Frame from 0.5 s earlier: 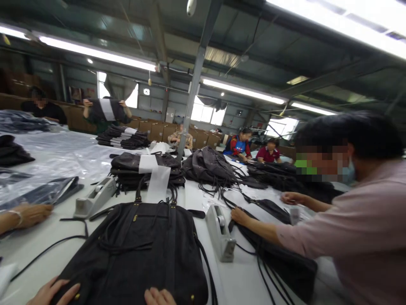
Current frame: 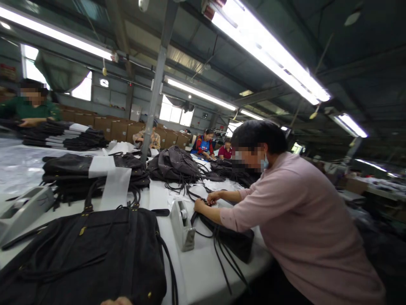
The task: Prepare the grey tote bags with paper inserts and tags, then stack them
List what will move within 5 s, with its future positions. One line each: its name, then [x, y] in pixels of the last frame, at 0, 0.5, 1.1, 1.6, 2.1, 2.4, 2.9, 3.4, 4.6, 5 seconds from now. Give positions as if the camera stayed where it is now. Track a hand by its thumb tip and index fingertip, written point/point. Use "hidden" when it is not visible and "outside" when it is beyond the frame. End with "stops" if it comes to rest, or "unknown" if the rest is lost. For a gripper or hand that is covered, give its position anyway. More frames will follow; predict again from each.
dark grey tote bag: hidden [78, 280] [81, 287] [80, 285] [86, 277] [99, 260] [103, 252] [101, 255] [103, 236] [100, 235]

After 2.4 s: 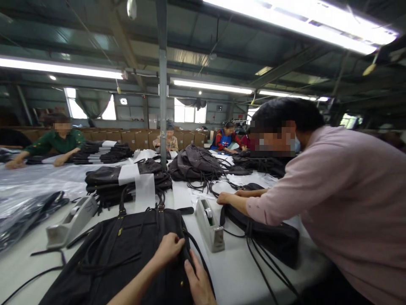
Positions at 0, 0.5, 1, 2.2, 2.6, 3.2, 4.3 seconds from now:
dark grey tote bag: [130, 263] [134, 255] [133, 257] [132, 240] [129, 239] [133, 244] [124, 265]
left hand: [183, 238]/[182, 245] [185, 241]/[182, 247] [184, 238]/[183, 242] [144, 218]/[146, 216] [148, 209]/[150, 210] [166, 225]/[166, 224] [171, 226]/[169, 219]

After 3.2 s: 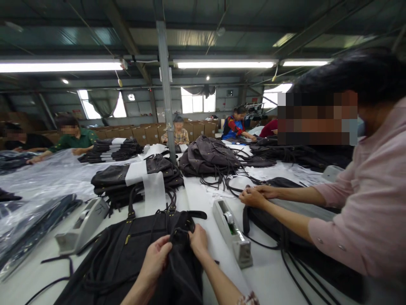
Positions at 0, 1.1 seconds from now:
dark grey tote bag: [140, 263] [129, 292]
right hand: [190, 231]/[192, 228] [188, 254]/[183, 253]

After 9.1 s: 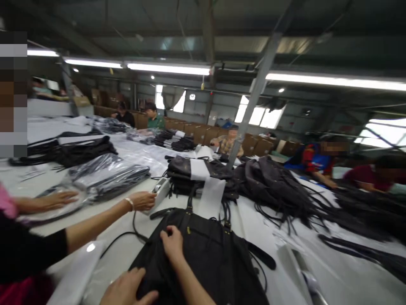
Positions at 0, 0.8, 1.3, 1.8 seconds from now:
dark grey tote bag: [200, 267] [184, 268] [173, 256] [173, 258]
left hand: [150, 292]/[145, 283] [138, 283]/[141, 263] [134, 264]/[131, 282] [121, 276]/[109, 304]
right hand: [167, 228]/[168, 226] [163, 245]/[150, 234] [154, 238]/[152, 243] [154, 238]/[149, 242]

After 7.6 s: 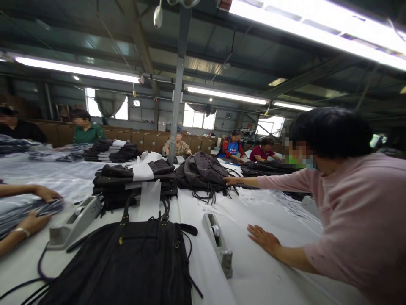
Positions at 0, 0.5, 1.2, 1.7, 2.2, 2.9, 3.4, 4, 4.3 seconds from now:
dark grey tote bag: [130, 269] [123, 291] [116, 297] [120, 278] [118, 290] [132, 254] [135, 255] [122, 278] [136, 258]
right hand: [266, 228]/[241, 225] outside outside [170, 255]/[180, 236] unknown

